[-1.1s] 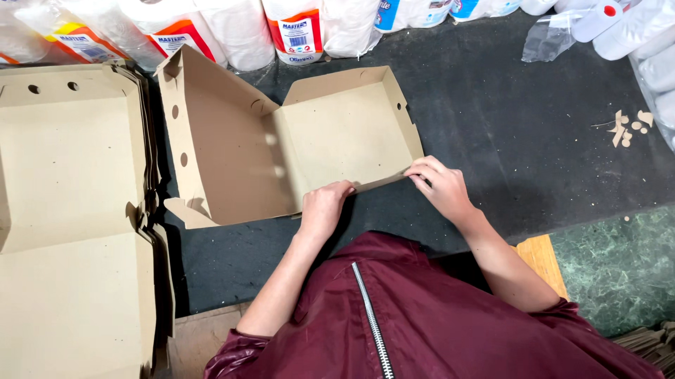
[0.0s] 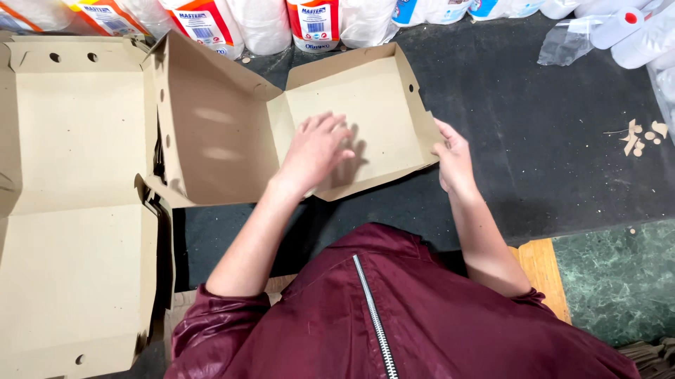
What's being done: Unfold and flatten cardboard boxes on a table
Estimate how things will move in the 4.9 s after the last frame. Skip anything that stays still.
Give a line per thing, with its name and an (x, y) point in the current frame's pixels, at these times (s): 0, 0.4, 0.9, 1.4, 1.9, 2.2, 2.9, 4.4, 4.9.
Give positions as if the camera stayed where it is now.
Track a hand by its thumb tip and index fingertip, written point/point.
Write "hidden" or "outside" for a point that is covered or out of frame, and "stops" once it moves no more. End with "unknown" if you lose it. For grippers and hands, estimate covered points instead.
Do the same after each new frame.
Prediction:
brown cardboard clamshell box: (283, 128) (303, 139) (270, 104) (288, 129) (290, 127) (293, 129) (312, 126) (368, 123) (370, 129)
left hand: (347, 153)/(346, 139) (315, 74)/(314, 59) (192, 105)/(154, 75) (296, 200)/(300, 194) (290, 185)/(299, 183) (287, 183)/(296, 188) (322, 176)/(320, 180) (241, 208)/(247, 209) (244, 168)/(239, 152)
right hand: (432, 152)/(427, 115) (453, 132)/(454, 100) (374, 198)/(357, 154) (359, 195)/(352, 187) (369, 182)/(371, 182) (373, 181)/(375, 181) (412, 165)/(412, 163) (338, 184)/(329, 183) (350, 181)/(343, 178)

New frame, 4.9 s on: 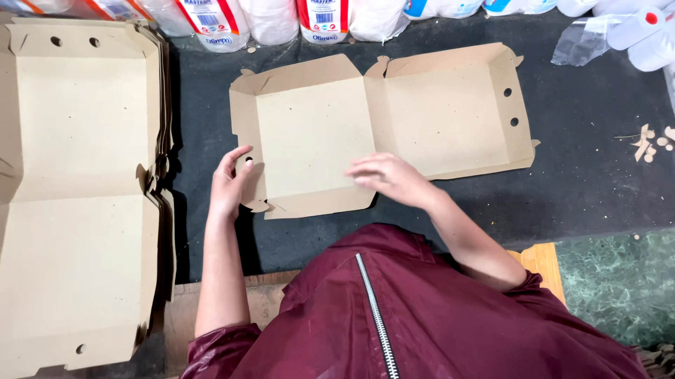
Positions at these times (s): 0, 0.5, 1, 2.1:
brown cardboard clamshell box: (378, 126) (378, 127) (378, 130) (14, 214)
left hand: (249, 162)/(243, 145) (243, 164)/(235, 142) (246, 167)/(238, 143) outside
right hand: (356, 180)/(349, 176) (433, 156)/(456, 129) (440, 84)/(468, 58) (472, 109)/(497, 77)

